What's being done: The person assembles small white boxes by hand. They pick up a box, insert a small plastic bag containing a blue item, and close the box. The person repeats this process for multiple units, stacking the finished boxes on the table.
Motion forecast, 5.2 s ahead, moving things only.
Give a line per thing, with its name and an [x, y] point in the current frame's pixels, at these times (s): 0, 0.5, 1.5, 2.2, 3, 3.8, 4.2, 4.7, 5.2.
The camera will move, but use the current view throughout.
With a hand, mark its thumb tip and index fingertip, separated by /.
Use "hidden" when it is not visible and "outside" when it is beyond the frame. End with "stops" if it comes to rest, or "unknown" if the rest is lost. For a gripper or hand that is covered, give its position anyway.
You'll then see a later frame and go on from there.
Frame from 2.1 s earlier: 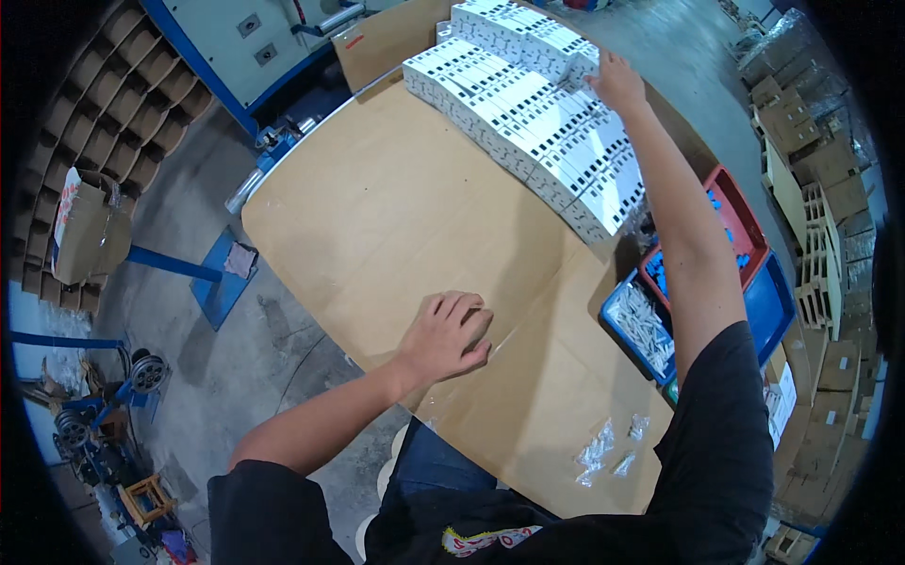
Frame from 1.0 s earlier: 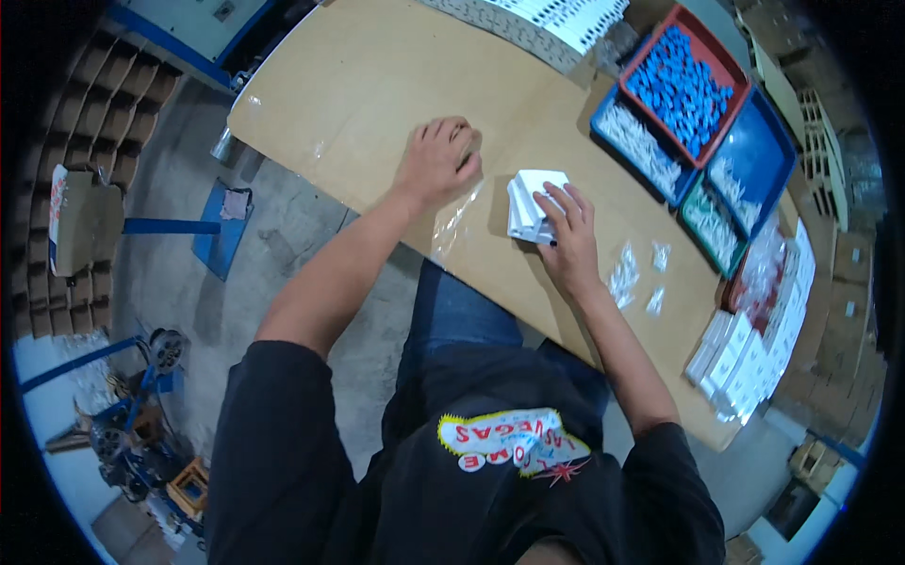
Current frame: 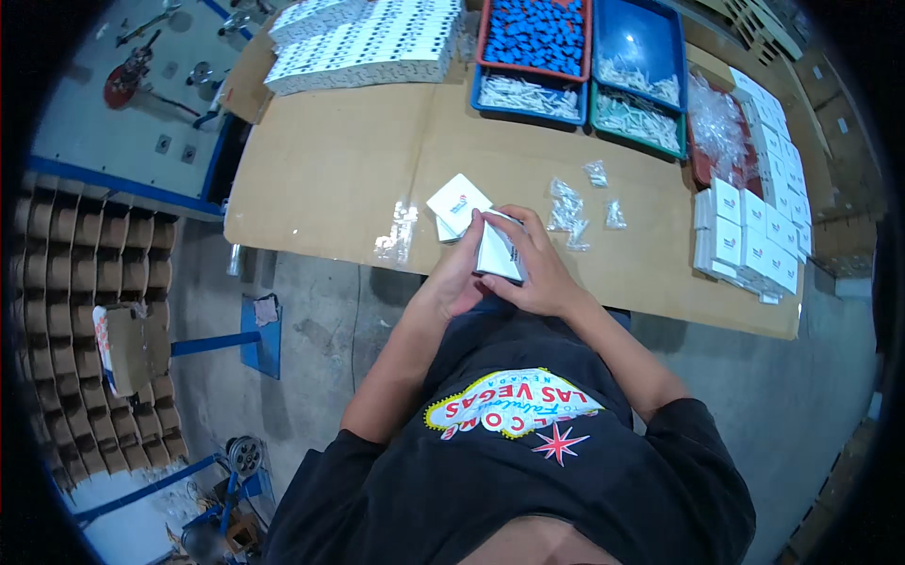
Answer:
white box lid with logo: [499, 249] [552, 259] [647, 235] [647, 235] [647, 235] [647, 235] [645, 242] [541, 256] [534, 258]
white plastic box base: [492, 254] [536, 266] [534, 260] [539, 254] [497, 241] [508, 254] [524, 256] [523, 259] [525, 266]
left hand: [469, 211]/[507, 219] [518, 234]/[555, 244] [544, 276]/[550, 237] [546, 273]/[543, 228] [502, 237]/[496, 211] [484, 229]/[513, 226] [500, 227]/[536, 230] [512, 232]/[543, 239] [513, 232]/[541, 237]
right hand: [492, 280]/[488, 219] [545, 274]/[555, 232] [546, 250]/[545, 242] [547, 244]/[550, 226] [574, 49]/[577, 51] [598, 223]/[599, 209] [629, 254]/[645, 225] [533, 288]/[534, 238] [527, 292]/[527, 241]

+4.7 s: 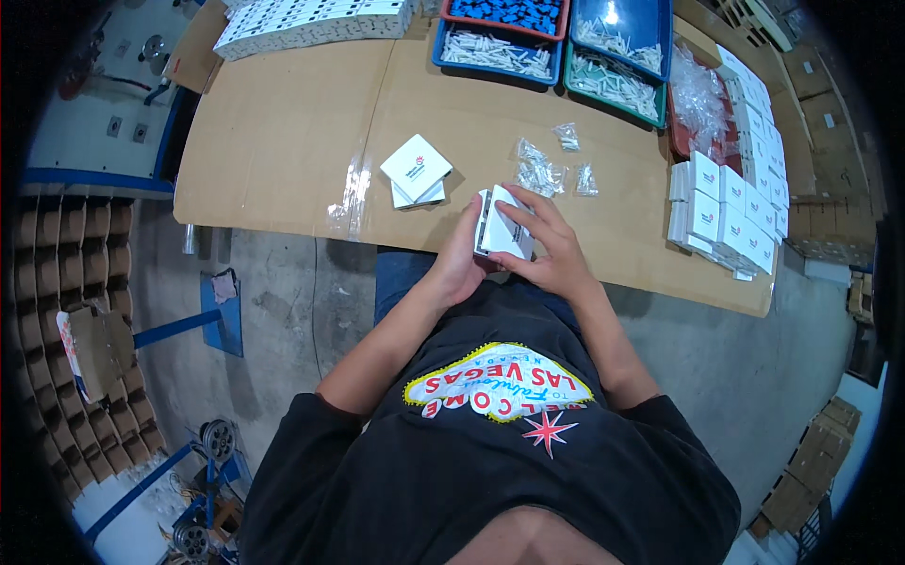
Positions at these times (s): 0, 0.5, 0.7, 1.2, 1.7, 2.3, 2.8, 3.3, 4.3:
white box lid with logo: [509, 226] [501, 227] [500, 227] [510, 221] [516, 235] [522, 228] [518, 241] [532, 265] [715, 172]
white plastic box base: [488, 226] [491, 234] [491, 234] [495, 220] [510, 234] [518, 212] [515, 222] [509, 257] [705, 176]
left hand: [475, 197]/[510, 204] [477, 197]/[507, 202] [475, 199]/[503, 204] [509, 232]/[511, 213] [522, 252]/[526, 234] [505, 224]/[499, 187] [507, 228]/[507, 204] [510, 245]/[514, 222] [434, 203]/[424, 178]
right hand: [499, 258]/[500, 205] [493, 263]/[493, 208] [494, 263]/[494, 209] [516, 237]/[514, 194] [530, 180]/[523, 199] [525, 234]/[524, 208] [521, 238]/[519, 219] [528, 294]/[517, 231] [691, 163]/[720, 178]

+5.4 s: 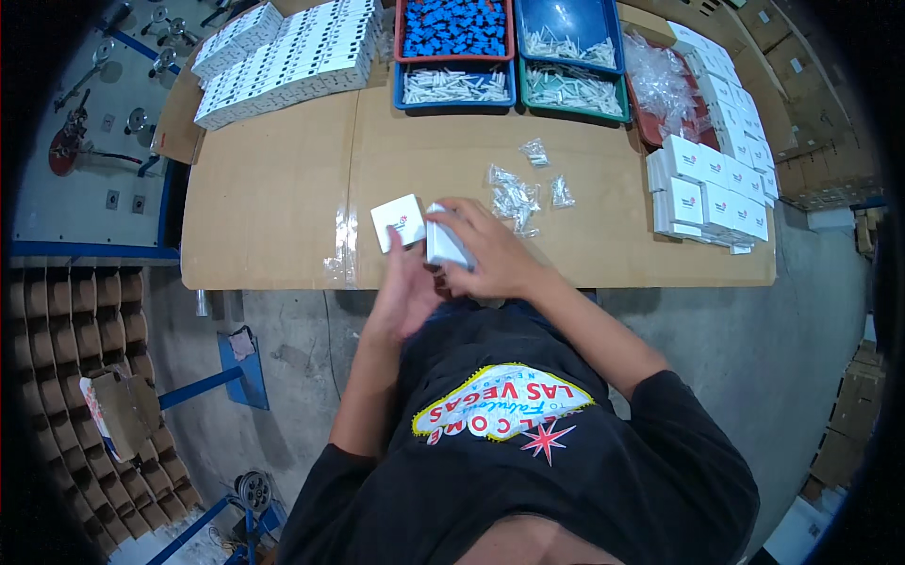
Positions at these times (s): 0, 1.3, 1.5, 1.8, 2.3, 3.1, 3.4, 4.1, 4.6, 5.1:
white box lid with logo: [448, 240] [603, 221] [603, 221] [603, 221] [603, 221] [603, 221] [594, 214] [470, 265] [474, 267] [492, 256]
white plastic box base: [436, 243] [489, 249] [487, 249] [420, 233] [435, 246] [479, 243] [489, 240] [484, 251] [489, 264] [495, 247]
small clear bag of screws: hidden [488, 243] [489, 252] hidden hidden hidden [543, 173] stops
left hand: [394, 229]/[439, 224] [498, 259]/[497, 209] [497, 263]/[496, 210] [440, 239]/[427, 208] [439, 243]/[429, 211] [476, 238]/[470, 214] [475, 230]/[484, 204] [469, 220]/[510, 222] [470, 224]/[507, 225] [509, 262]/[510, 241]
right hand: [443, 266]/[435, 216] [520, 230]/[527, 220] [496, 235]/[501, 227] [504, 231]/[504, 222] [503, 76]/[509, 65] [540, 214]/[544, 207] [590, 217]/[608, 195] [505, 286]/[495, 236] [498, 290]/[487, 240] [515, 243]/[513, 213]

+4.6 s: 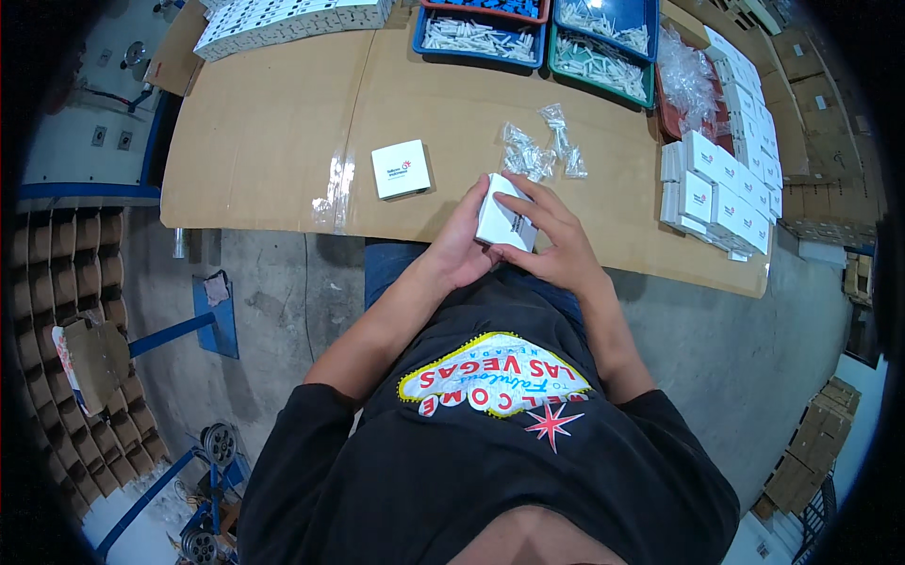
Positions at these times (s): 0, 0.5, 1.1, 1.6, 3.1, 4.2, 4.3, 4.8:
white box lid with logo: [508, 216] [521, 210] [532, 200] [698, 198] [705, 196] stops
white plastic box base: [495, 223] [503, 207] [503, 207] [679, 202] hidden hidden hidden hidden
white box lid with logo: [400, 168] [400, 168] [400, 168] [400, 168] [479, 210] [577, 161] [589, 170] [596, 165]
white plastic box base: [404, 191] [404, 191] [404, 191] [404, 191] [471, 211] [477, 209] [473, 206] [479, 212]
left hand: [480, 179]/[518, 186] [515, 224]/[518, 204] [497, 206]/[506, 197] [512, 220]/[511, 200] [478, 239]/[466, 172] [452, 177]/[500, 186] [453, 180]/[492, 179] [486, 226]/[497, 179]
right hand: [502, 252]/[500, 197] [527, 205]/[529, 174] [514, 220]/[523, 185] [661, 208]/[688, 200] [465, 190]/[469, 171] [563, 178]/[568, 152] [573, 170]/[589, 148] [491, 198]/[498, 187]

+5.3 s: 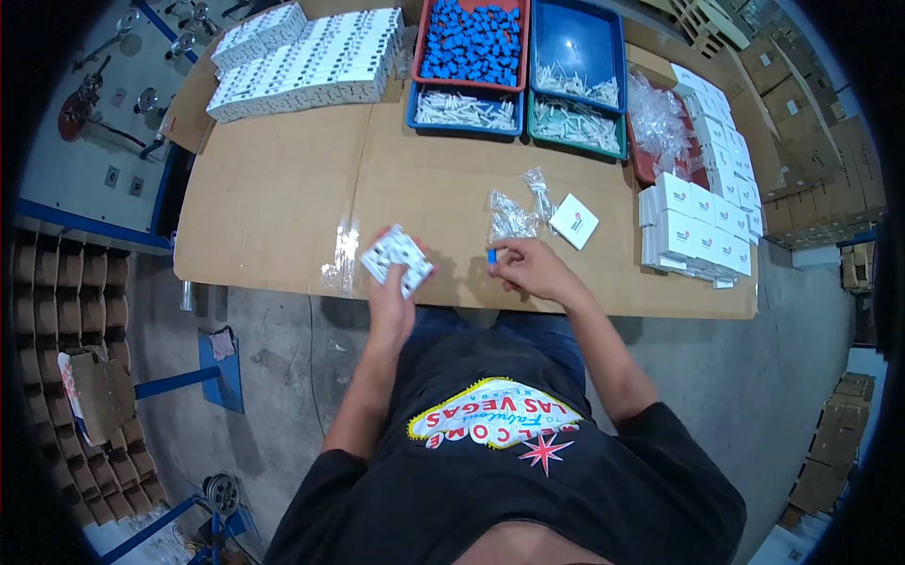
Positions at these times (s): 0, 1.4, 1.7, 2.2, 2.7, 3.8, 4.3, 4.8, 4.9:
white box lid with logo: [574, 220] [576, 219] [579, 236] [493, 271] [490, 273] [497, 275] stops
white plastic box base: [397, 260] [432, 281] [469, 270] [473, 267] [479, 275] [482, 271] [488, 275] [493, 262] [494, 266]
left hand: [405, 263]/[391, 230] [402, 255]/[438, 246] [443, 238]/[482, 239] [458, 235]/[494, 240] [465, 238]/[497, 243] [490, 276]/[499, 270] [490, 277]/[498, 270] [484, 277]/[483, 241] [484, 278]/[484, 249]
right hand: [494, 260]/[492, 249] [565, 234]/[579, 203] [613, 224]/[569, 213] [488, 305]/[486, 256] [486, 304]/[481, 258] [507, 290]/[506, 254] [502, 229]/[503, 239] [504, 283]/[501, 259] [503, 287]/[499, 261]

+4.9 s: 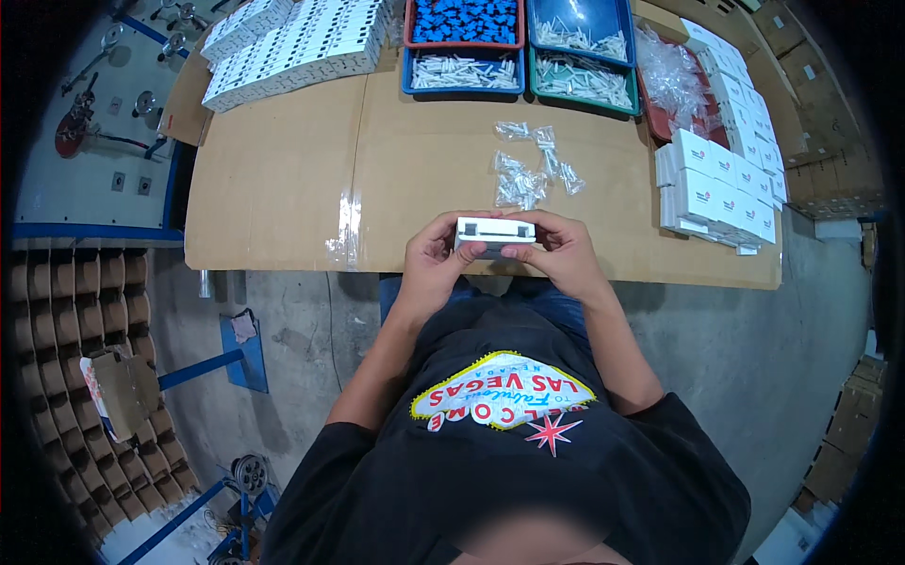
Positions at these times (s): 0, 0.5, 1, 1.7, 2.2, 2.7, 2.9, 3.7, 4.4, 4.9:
white box lid with logo: [495, 243] [486, 249] [552, 216] [769, 187] hidden hidden hidden hidden hidden hidden
white plastic box base: [495, 230] [488, 233] [544, 225] [766, 194] hidden hidden hidden hidden hidden hidden
bunch of small white boxes: hidden hidden hidden hidden hidden hidden hidden [280, 10] outside [347, 165]
left hand: [484, 244]/[484, 213] [475, 231]/[477, 213] [474, 213]/[469, 192] [446, 216]/[439, 198] [359, 180]/[361, 175] [319, 190]/[303, 172] [322, 191]/[303, 172] [324, 194]/[301, 175] [324, 193]/[300, 174] [312, 191]/[291, 170]
right hand: [506, 252]/[500, 225] [501, 259]/[503, 214] [551, 252]/[565, 197] [755, 179]/[772, 190] [682, 110]/[686, 102] [301, 27]/[309, 3] [286, 20]/outside [283, 17]/outside [288, 15]/outside [370, 191]/[330, 174]

